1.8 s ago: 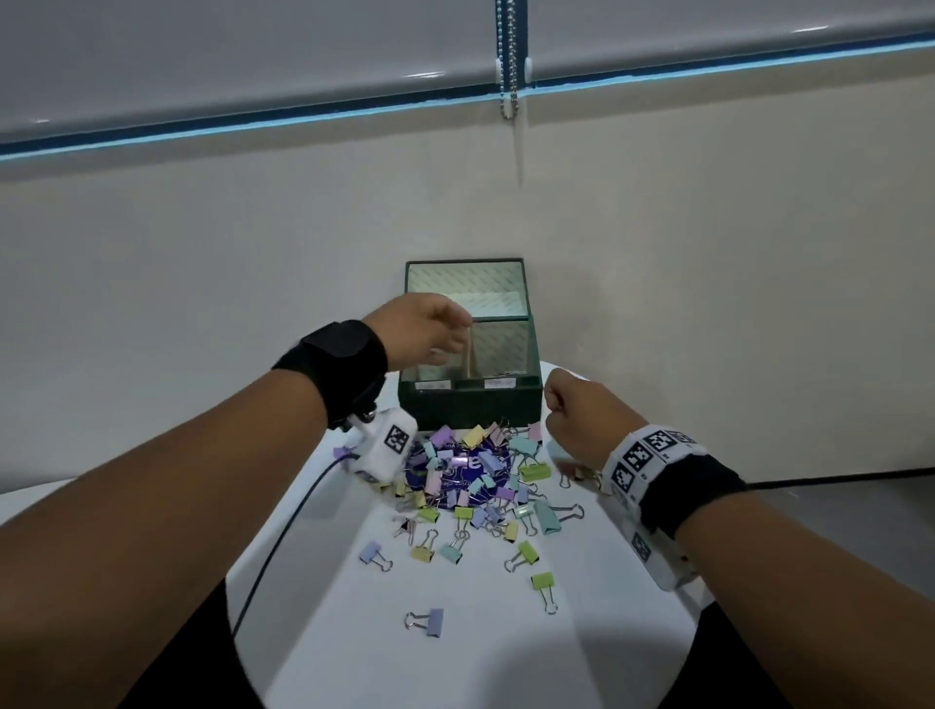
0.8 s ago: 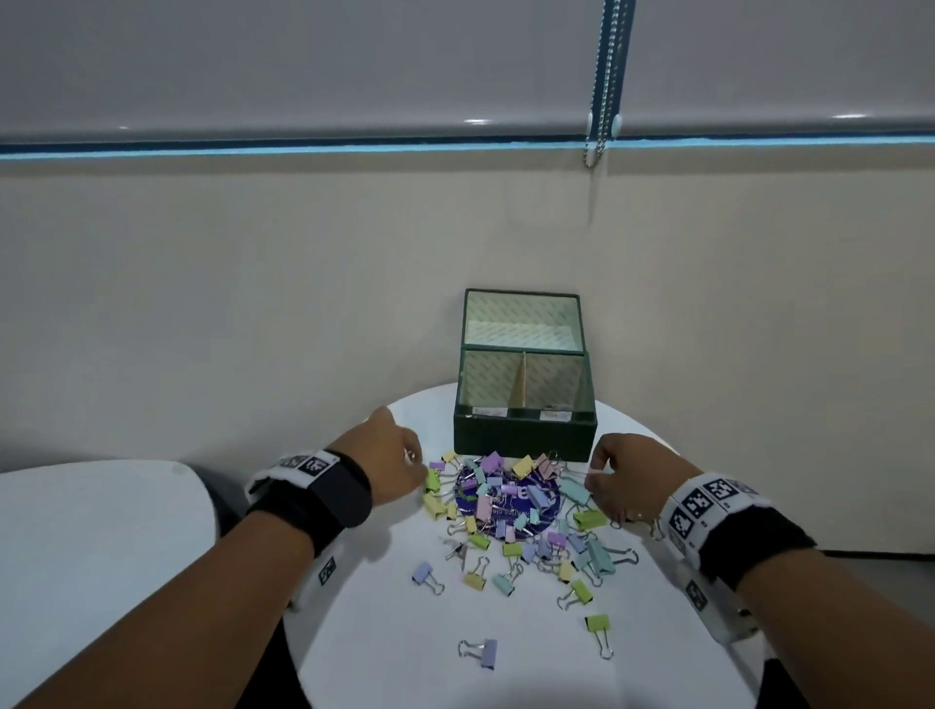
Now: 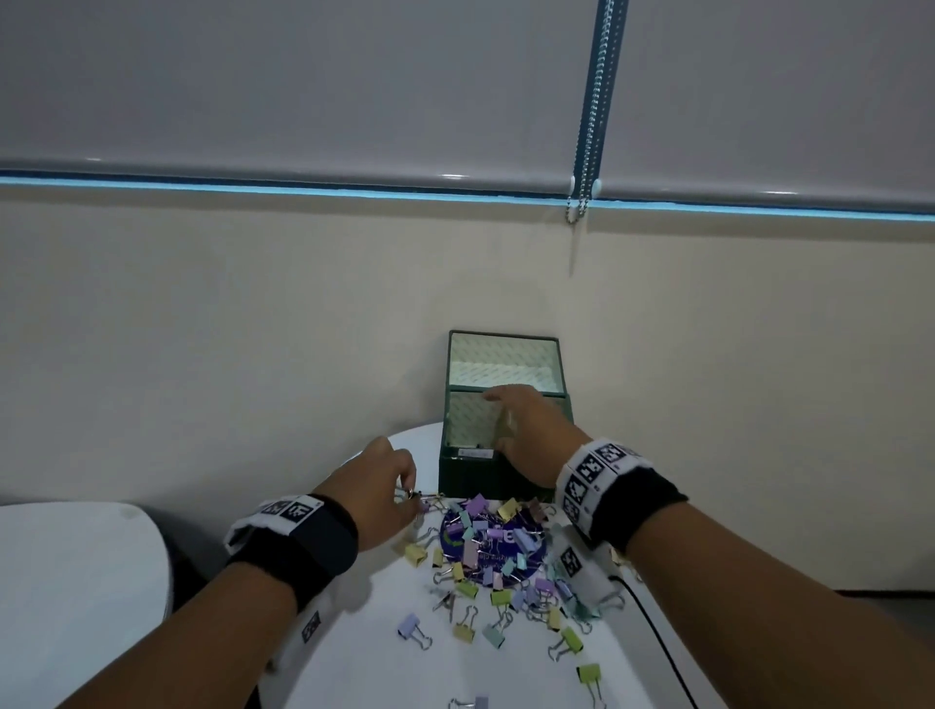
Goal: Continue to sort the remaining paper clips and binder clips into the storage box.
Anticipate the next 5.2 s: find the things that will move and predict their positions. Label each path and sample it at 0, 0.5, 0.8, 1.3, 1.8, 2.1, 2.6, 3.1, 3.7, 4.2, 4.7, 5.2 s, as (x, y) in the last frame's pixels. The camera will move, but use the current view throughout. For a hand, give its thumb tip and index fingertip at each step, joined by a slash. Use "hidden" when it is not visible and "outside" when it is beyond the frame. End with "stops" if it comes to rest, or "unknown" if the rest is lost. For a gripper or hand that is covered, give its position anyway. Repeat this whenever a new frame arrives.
large mint binder clip: (562, 532) (562, 532) (562, 532) (562, 532) (562, 532) (561, 531) (555, 461) hidden hidden hidden hidden hidden
left hand: (426, 498)/(409, 488) (435, 448)/(420, 442) (482, 407)/(470, 399) (430, 509)/(438, 511) (425, 549)/(430, 510) (413, 516)/(439, 521) (477, 564)/(478, 539) (478, 543)/(463, 542) (473, 413)/(465, 420) (477, 420)/(470, 409) (438, 523)/(434, 507) (441, 533)/(447, 507)
right hand: (507, 443)/(485, 396) (635, 539)/(611, 506) (619, 549)/(599, 522) (623, 540)/(607, 534) (577, 520)/(583, 534) (557, 533)/(566, 526) (553, 465)/(544, 454) (518, 407)/(504, 375) (591, 522)/(603, 519) (606, 521)/(599, 515) (581, 510)/(579, 524) (504, 520)/(502, 527)

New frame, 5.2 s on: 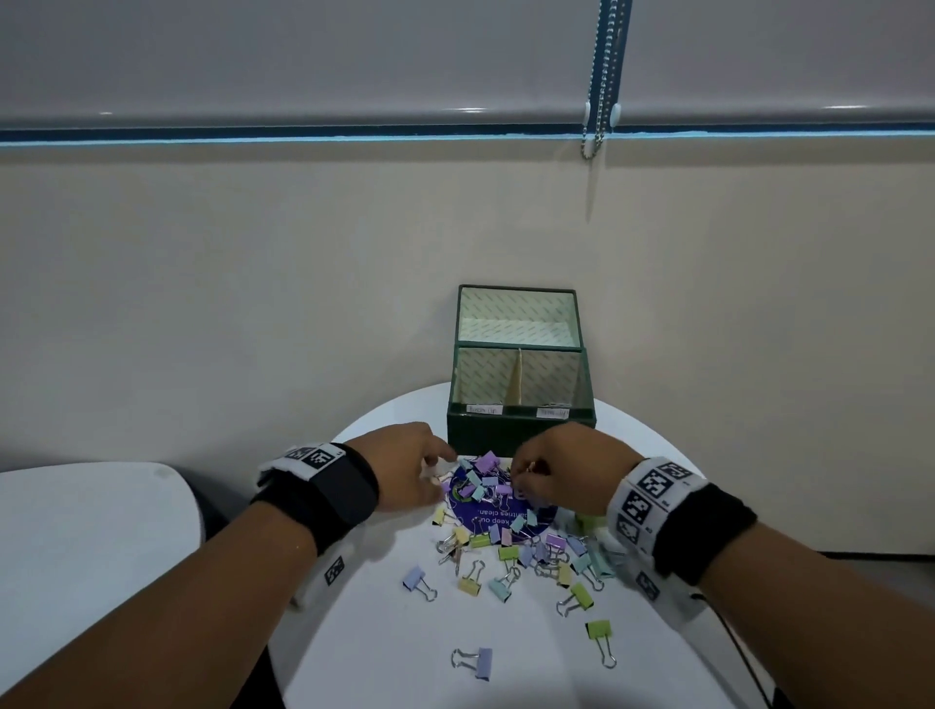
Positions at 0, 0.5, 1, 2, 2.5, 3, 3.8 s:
small pink binder clip: (610, 509) (610, 509) (610, 509) (610, 509) (623, 470) (585, 592) (585, 592)
left hand: (448, 490)/(455, 465) (439, 485)/(437, 480) (436, 458)/(441, 458) (492, 385)/(495, 373) (443, 512)/(444, 506) (459, 477)/(469, 494) (484, 494)/(474, 493)
right hand: (513, 477)/(511, 485) (506, 493)/(522, 493) (482, 361)/(491, 347) (617, 514)/(590, 501) (620, 477)/(604, 479) (534, 500)/(528, 505) (631, 555)/(664, 543)

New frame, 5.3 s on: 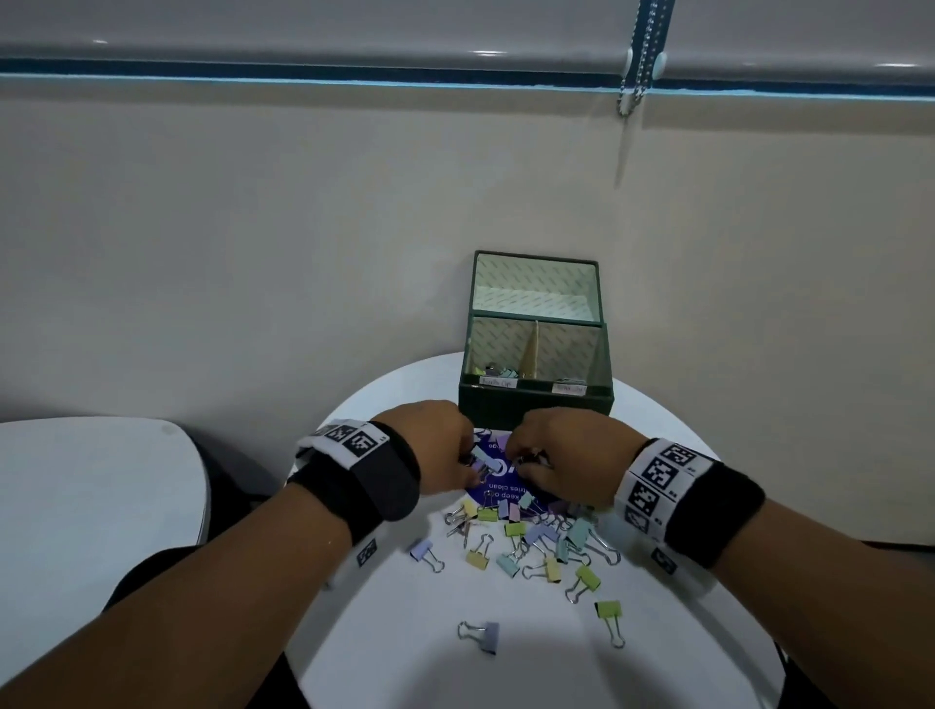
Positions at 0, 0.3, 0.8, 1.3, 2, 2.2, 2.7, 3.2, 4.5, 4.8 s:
left hand: (482, 477)/(463, 459) (459, 465)/(461, 466) (463, 475)/(489, 460) (473, 479)/(469, 465) (480, 421)/(493, 414) (483, 417)/(504, 382) (501, 418)/(482, 330) (475, 388)/(475, 338) (489, 458)/(498, 430) (477, 459)/(496, 434)
right hand: (517, 463)/(503, 454) (494, 484)/(470, 451) (512, 455)/(496, 451) (508, 485)/(507, 478) (514, 406)/(513, 401) (505, 369)/(501, 339) (499, 397)/(508, 389) (517, 356)/(530, 345) (581, 501)/(586, 494) (591, 506)/(575, 496)

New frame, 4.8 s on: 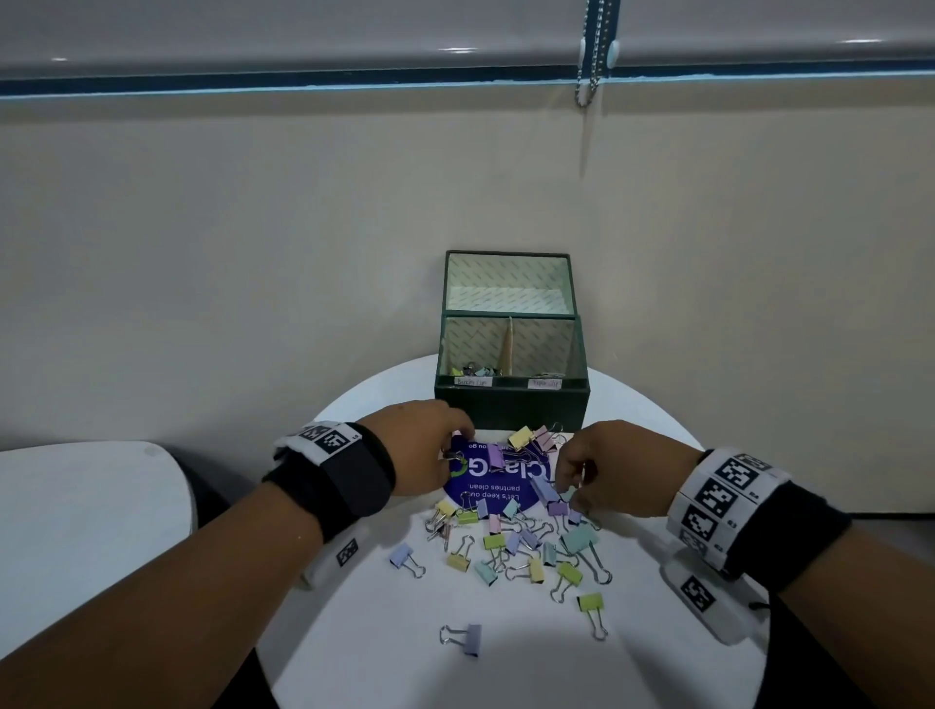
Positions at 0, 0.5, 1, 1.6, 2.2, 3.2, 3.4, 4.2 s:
left hand: (455, 460)/(474, 434) (450, 457)/(465, 468) (466, 518)/(459, 501) (464, 479)/(461, 471) (460, 388)/(462, 388) (452, 551)/(455, 516) (431, 536)/(439, 528) (484, 518)/(493, 508)
right hand: (571, 500)/(555, 491) (565, 472)/(538, 479) (543, 412)/(524, 413) (503, 381)/(511, 375) (559, 420)/(547, 418) (567, 497)/(575, 489) (577, 508)/(575, 498) (590, 496)/(585, 493)

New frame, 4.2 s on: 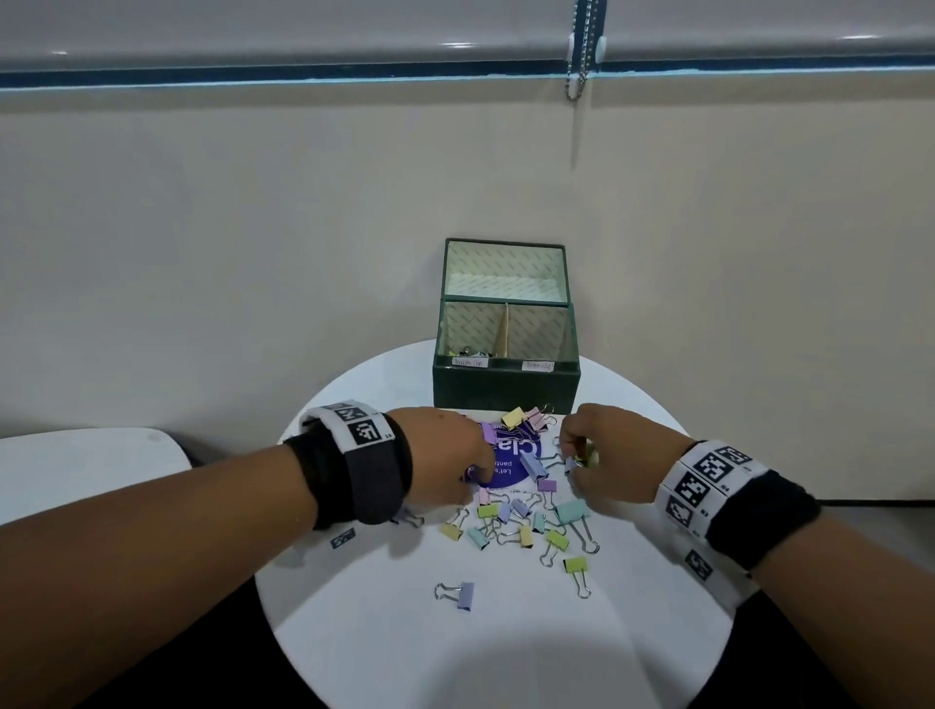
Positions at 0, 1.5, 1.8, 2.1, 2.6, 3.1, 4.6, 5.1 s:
left hand: (478, 489)/(486, 481) (451, 478)/(461, 451) (444, 480)/(441, 467) (466, 457)/(495, 452) (485, 489)/(483, 488) (469, 412)/(465, 418) (496, 502)/(499, 490) (455, 501)/(462, 503)
right hand: (577, 469)/(573, 465) (469, 322)/(469, 316) (475, 361)/(474, 347) (518, 510)/(507, 493) (510, 434)/(526, 424) (492, 386)/(493, 385) (555, 476)/(542, 478) (514, 549)/(507, 523)

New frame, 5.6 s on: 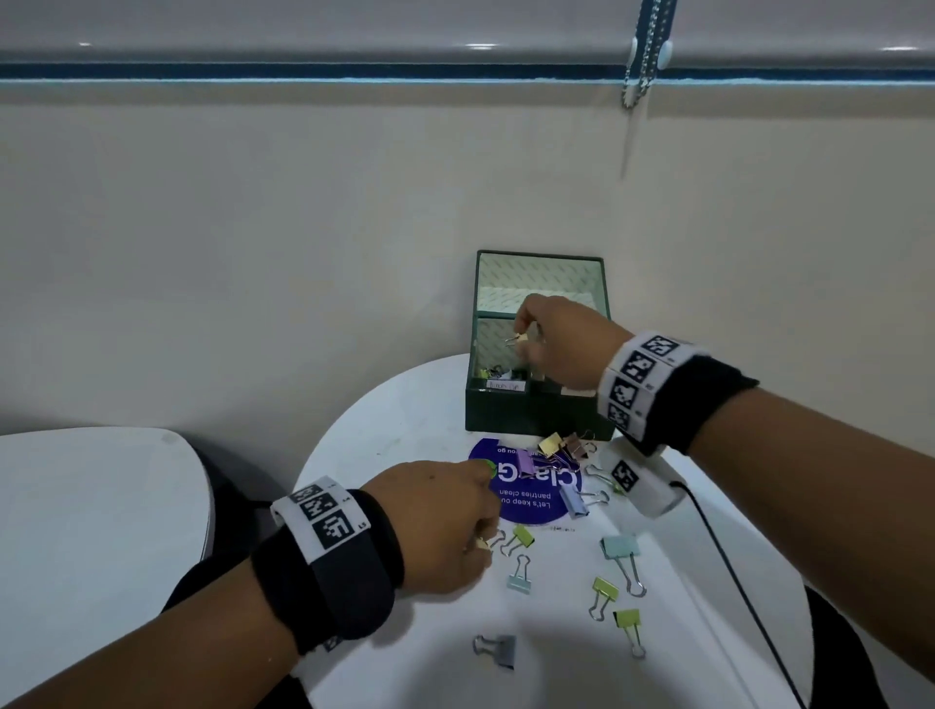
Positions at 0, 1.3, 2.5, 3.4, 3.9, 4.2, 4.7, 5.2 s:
lavender-blue binder clip: (500, 651) (500, 651) (516, 384) hidden hidden hidden hidden hidden
lime green binder clip: (603, 591) (603, 591) (611, 559) hidden hidden hidden hidden hidden
large lime green binder clip: (622, 480) (622, 480) (622, 480) (622, 480) (622, 480) (622, 480) (649, 411) hidden
small lime green binder clip: (523, 537) (523, 537) (523, 537) (523, 537) (523, 537) (503, 543) (482, 505) hidden
left hand: (493, 552)/(483, 537) (457, 562)/(473, 537) (521, 391)/(514, 382) (493, 475)/(490, 473) (507, 543)/(539, 508) (502, 544)/(506, 522) (494, 505)/(482, 495) (526, 576)/(547, 535)
right hand: (514, 344)/(517, 330) (603, 586)/(588, 574) (607, 568)/(612, 560) (523, 331)/(525, 328) (558, 429)/(548, 443) (605, 455)/(607, 446) (640, 412)/(630, 394) (639, 557)/(633, 542)

